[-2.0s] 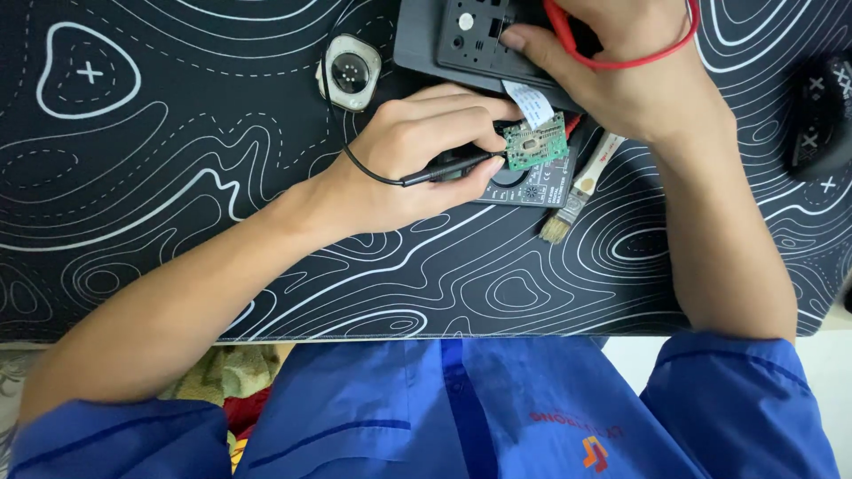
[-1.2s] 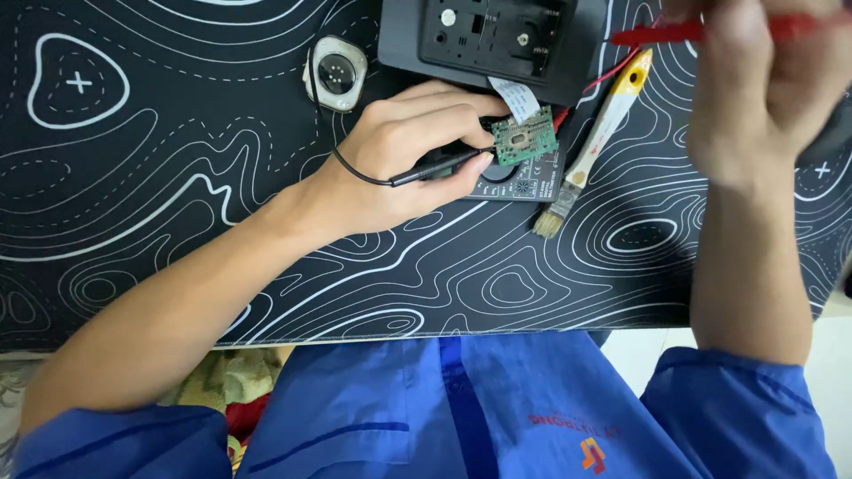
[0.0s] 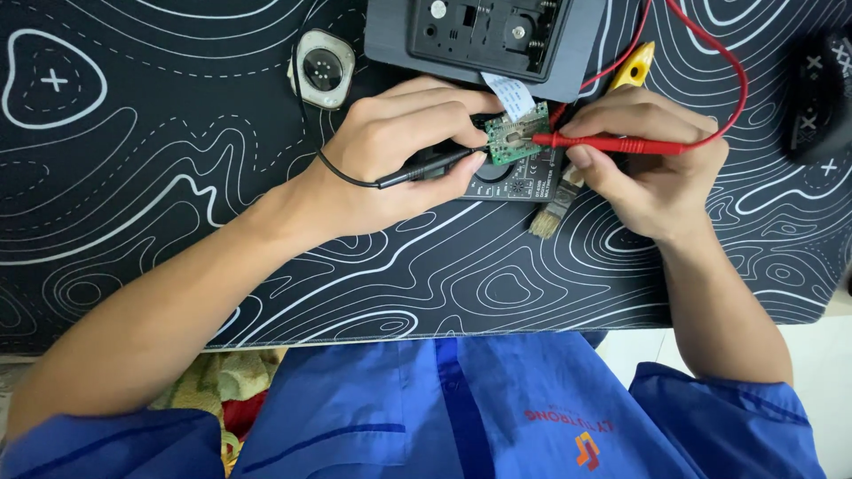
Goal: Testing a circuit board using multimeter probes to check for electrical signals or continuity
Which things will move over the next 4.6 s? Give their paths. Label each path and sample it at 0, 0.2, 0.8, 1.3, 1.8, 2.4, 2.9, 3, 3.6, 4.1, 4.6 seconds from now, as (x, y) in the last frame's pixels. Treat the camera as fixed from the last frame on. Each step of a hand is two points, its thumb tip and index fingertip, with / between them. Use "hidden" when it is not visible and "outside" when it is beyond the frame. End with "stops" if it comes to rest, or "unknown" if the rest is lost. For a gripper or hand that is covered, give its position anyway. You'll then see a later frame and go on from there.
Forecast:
red multimeter probe: (607, 144) (610, 141) (608, 145) (575, 192) (569, 191) (558, 192) (567, 191) (565, 192) (553, 194) (559, 191) (565, 191)
right hand: (572, 140)/(578, 136) (571, 139)/(575, 128) (570, 147)/(567, 140) (557, 185)/(555, 166) (551, 182)/(546, 170) (555, 179)/(536, 169) (543, 194)/(547, 165) (538, 194)/(547, 163) (538, 181)/(545, 162) (549, 168)/(547, 163) (551, 168)/(551, 165)

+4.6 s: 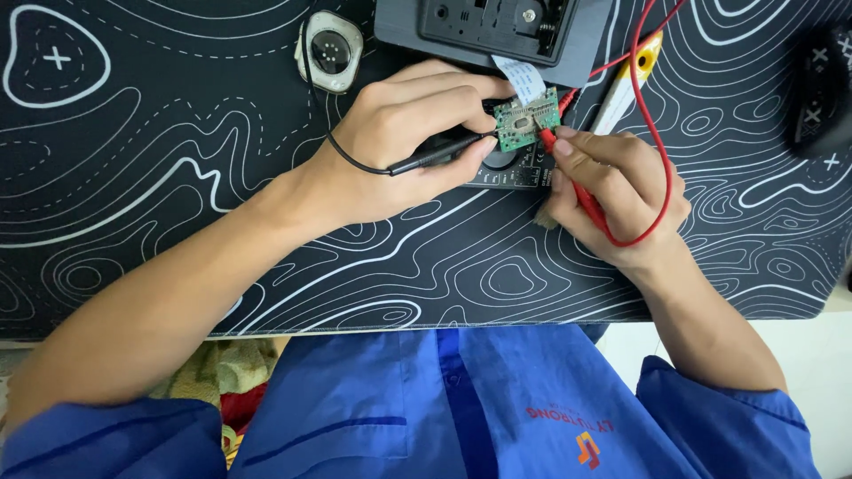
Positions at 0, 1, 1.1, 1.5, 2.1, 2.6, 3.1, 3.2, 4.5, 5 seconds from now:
red multimeter probe: (572, 180) (597, 162) (605, 154) (642, 102) (634, 110) (607, 117) (603, 119) (603, 119) (626, 111) (609, 116)
right hand: (558, 157)/(559, 154) (576, 143)/(583, 130) (576, 135)/(588, 124) (612, 86)/(608, 95) (601, 96)/(599, 97) (571, 107)/(573, 101) (568, 105)/(571, 101) (565, 108)/(567, 102) (595, 93)/(593, 97) (571, 102)/(573, 101)

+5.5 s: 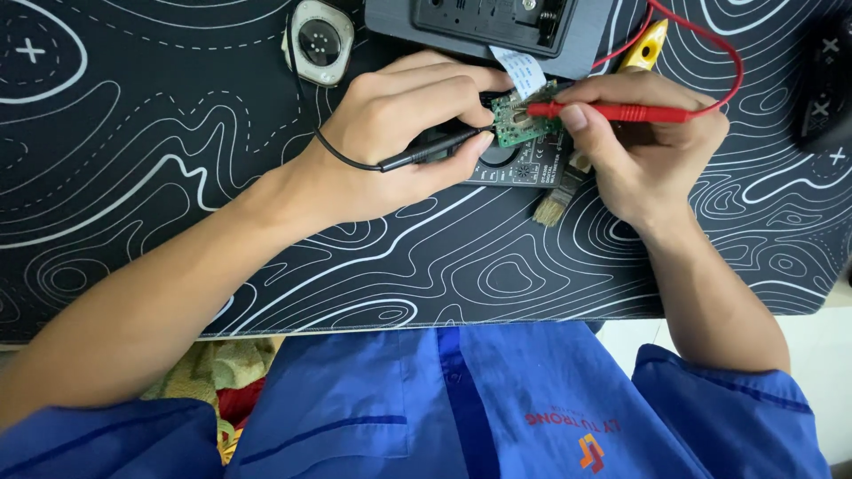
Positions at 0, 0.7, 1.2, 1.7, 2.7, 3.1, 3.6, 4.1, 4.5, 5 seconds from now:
red multimeter probe: (606, 112) (610, 107) (609, 109) (609, 111) (598, 116) (616, 111) (612, 111) (646, 101) (649, 96) (640, 113)
right hand: (569, 98)/(571, 94) (569, 101)/(578, 91) (562, 107)/(572, 88) (560, 113)/(569, 94) (551, 118)/(562, 97) (569, 110)/(580, 94) (564, 111)/(571, 96) (597, 99)/(612, 85) (601, 96)/(614, 80) (593, 114)/(602, 100)

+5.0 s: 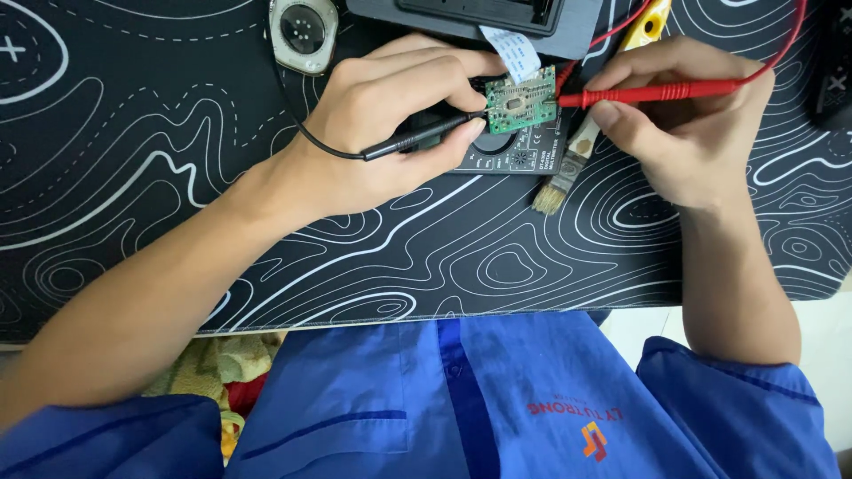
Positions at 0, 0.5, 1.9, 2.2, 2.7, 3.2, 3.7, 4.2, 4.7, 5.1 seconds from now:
red multimeter probe: (644, 93) (657, 81) (639, 90) (643, 92) (608, 82) (599, 83) (608, 80) (610, 83) (606, 84) (670, 86)
left hand: (484, 117)/(469, 112) (488, 119)/(479, 113) (482, 117)/(489, 97) (482, 119)/(499, 80) (483, 123)/(482, 103) (484, 124)/(483, 106) (484, 131)/(485, 112) (487, 128)/(486, 113) stops
right hand: (595, 96)/(605, 81) (603, 84)/(614, 67) (588, 89)/(601, 72) (598, 88)/(611, 75) (526, 127)/(560, 77) (518, 123)/(555, 70) (521, 130)/(564, 74) (518, 135)/(565, 76) (517, 130)/(557, 83) (653, 99)/(664, 55)

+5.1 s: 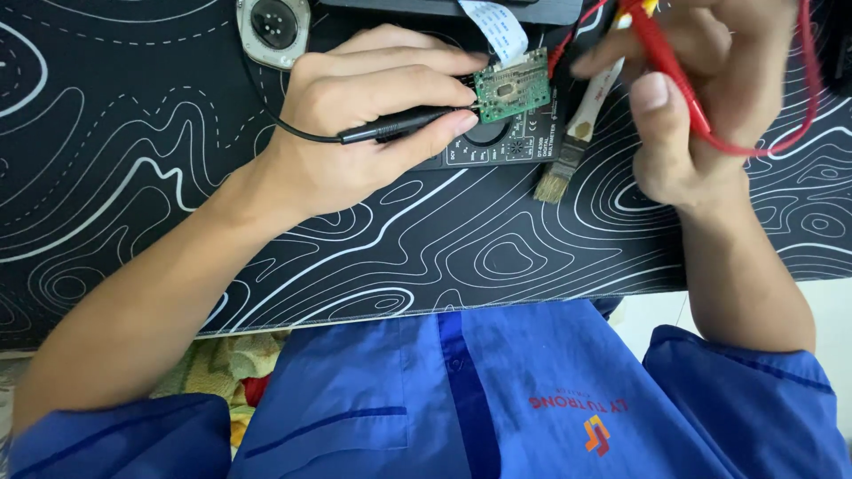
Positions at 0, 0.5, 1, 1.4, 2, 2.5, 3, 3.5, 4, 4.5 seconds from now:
red multimeter probe: (663, 59) (633, 56) (639, 46) (635, 51) (633, 52) (633, 58) (636, 55) (646, 46) (629, 59) (600, 77)
right hand: (643, 74)/(656, 24) (597, 60)/(595, 47) (596, 48)/(590, 42) (593, 54)/(592, 46) (590, 57)/(582, 50) (585, 62)/(590, 48) (594, 57)/(600, 44) (599, 51)/(604, 41) (585, 64)/(592, 44) (559, 81)/(567, 53)

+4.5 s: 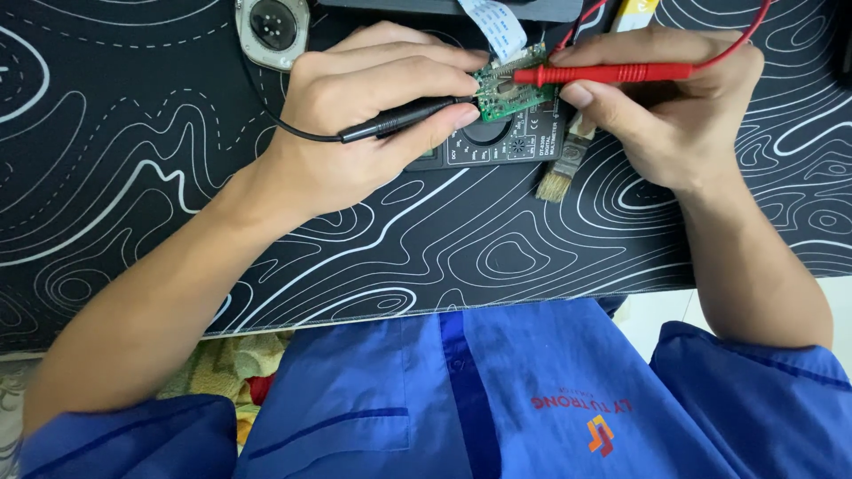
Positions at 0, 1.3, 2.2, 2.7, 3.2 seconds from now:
red multimeter probe: (603, 73) (650, 46) (634, 25) (634, 26) (622, 38)
right hand: (562, 78)/(570, 49) (606, 48)/(608, 39) (606, 16)/(596, 36) (599, 14)/(589, 32) (585, 33)/(579, 39)

